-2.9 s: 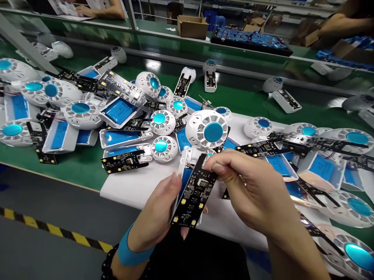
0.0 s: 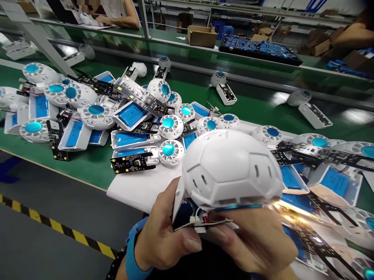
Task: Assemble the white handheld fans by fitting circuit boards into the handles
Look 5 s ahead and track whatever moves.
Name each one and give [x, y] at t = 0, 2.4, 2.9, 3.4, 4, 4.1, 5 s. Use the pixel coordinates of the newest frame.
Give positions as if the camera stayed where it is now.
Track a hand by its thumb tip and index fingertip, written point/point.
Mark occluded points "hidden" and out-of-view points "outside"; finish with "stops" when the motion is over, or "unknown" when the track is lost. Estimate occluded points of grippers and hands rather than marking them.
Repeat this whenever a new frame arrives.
white handheld fan with circuit board: [219, 183] [287, 129] [290, 101] stops
white handheld fan with circuit board: [276, 149] hidden [271, 146] hidden [197, 166] [203, 171] [199, 165]
left hand: [200, 223]/[208, 170] [175, 188]/[185, 179] unknown
right hand: [210, 218]/[204, 219] [311, 150]/[271, 167] [259, 124]/[261, 122] [312, 191]/[331, 98] [214, 184]/[213, 195] [212, 181]/[219, 197] [206, 183]/[210, 196]

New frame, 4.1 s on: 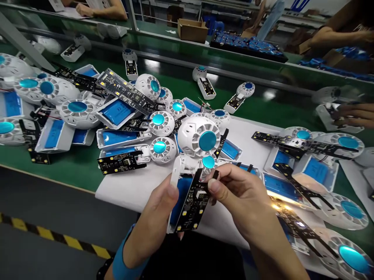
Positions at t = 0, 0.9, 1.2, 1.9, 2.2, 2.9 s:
white handheld fan with circuit board: [193, 167] [189, 161] [187, 162] [212, 189] [207, 186] [207, 166]
left hand: [178, 178]/[196, 175] [172, 174]/[188, 164] unknown
right hand: [202, 177]/[210, 192] [197, 179]/[201, 191] [186, 195]/[194, 203] [188, 240]/[175, 221] [186, 232]/[173, 223] [198, 179]/[202, 167]

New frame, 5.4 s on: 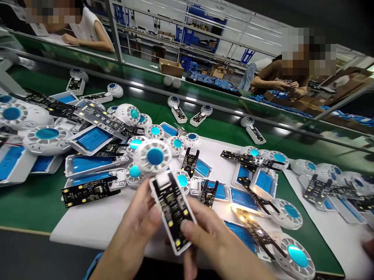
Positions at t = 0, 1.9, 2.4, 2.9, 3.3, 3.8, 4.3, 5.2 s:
white handheld fan with circuit board: [165, 191] [190, 120] stops
white handheld fan with circuit board: [271, 169] [268, 160] [195, 206] [176, 191] [171, 192] [166, 190] [166, 204] [163, 204]
left hand: [161, 199]/[160, 178] [185, 223]/[185, 214] [182, 238]/[189, 213] unknown
right hand: [178, 223]/[162, 209] [263, 144]/[268, 145] [210, 211]/[215, 169] [185, 200]/[187, 212] [182, 198]/[178, 211] [178, 198]/[174, 208] [159, 266]/[144, 240] [161, 233]/[162, 221]

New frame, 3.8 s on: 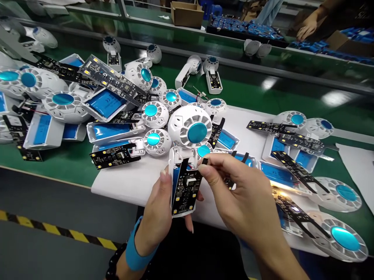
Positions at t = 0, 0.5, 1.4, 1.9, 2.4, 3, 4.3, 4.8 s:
white handheld fan with circuit board: [188, 156] [192, 168] [189, 168] [207, 153] [214, 158] [155, 180] [263, 64] [263, 64]
white handheld fan with circuit board: [286, 132] [286, 132] [286, 132] [286, 132] [286, 132] [286, 132] [282, 128] [270, 162]
right hand: [201, 166]/[197, 175] [185, 228]/[168, 203] [185, 197]/[185, 186] [201, 161]/[201, 152] [192, 159]/[190, 160] [167, 200]/[167, 159] [271, 117]/[282, 113] [322, 125]/[351, 62]

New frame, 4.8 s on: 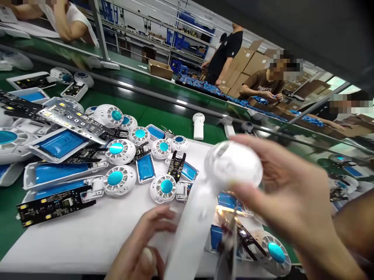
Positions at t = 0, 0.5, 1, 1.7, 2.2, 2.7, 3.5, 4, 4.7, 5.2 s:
white handheld fan with circuit board: [213, 194] [160, 210] [155, 198] [141, 202] [160, 221] [147, 217] [156, 221] [158, 213] [175, 199] [150, 217]
right hand: [223, 173]/[230, 139] [172, 221]/[165, 226] [167, 205]/[164, 219] [151, 236]/[149, 236] outside/[125, 268] [148, 261]/[139, 255] [141, 279]/[130, 256] [152, 245]/[156, 240] [156, 203]/[159, 203] [143, 224]/[139, 200]

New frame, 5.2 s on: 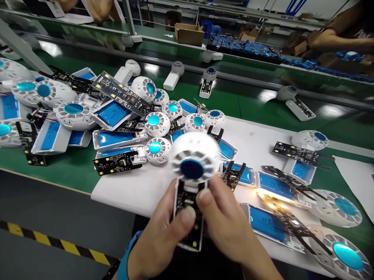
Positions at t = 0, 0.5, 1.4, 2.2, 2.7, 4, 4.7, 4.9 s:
white handheld fan with circuit board: [193, 183] [161, 189] [252, 95] [236, 90] stops
white handheld fan with circuit board: [305, 154] [305, 154] [305, 154] [314, 141] [242, 187] [192, 163] [201, 163] [199, 163]
left hand: [192, 202]/[195, 182] [171, 179]/[174, 175] [193, 202]/[197, 189] [213, 206]/[215, 197] [219, 217]/[218, 192] [199, 194]/[206, 185] [189, 181]/[204, 183] [187, 181]/[204, 179]
right hand: [187, 188]/[179, 168] [172, 204]/[173, 165] [266, 112]/[260, 117] [327, 114]/[342, 105] [261, 200]/[279, 136] [219, 174]/[210, 168] [218, 169]/[217, 175] [215, 169]/[213, 177]

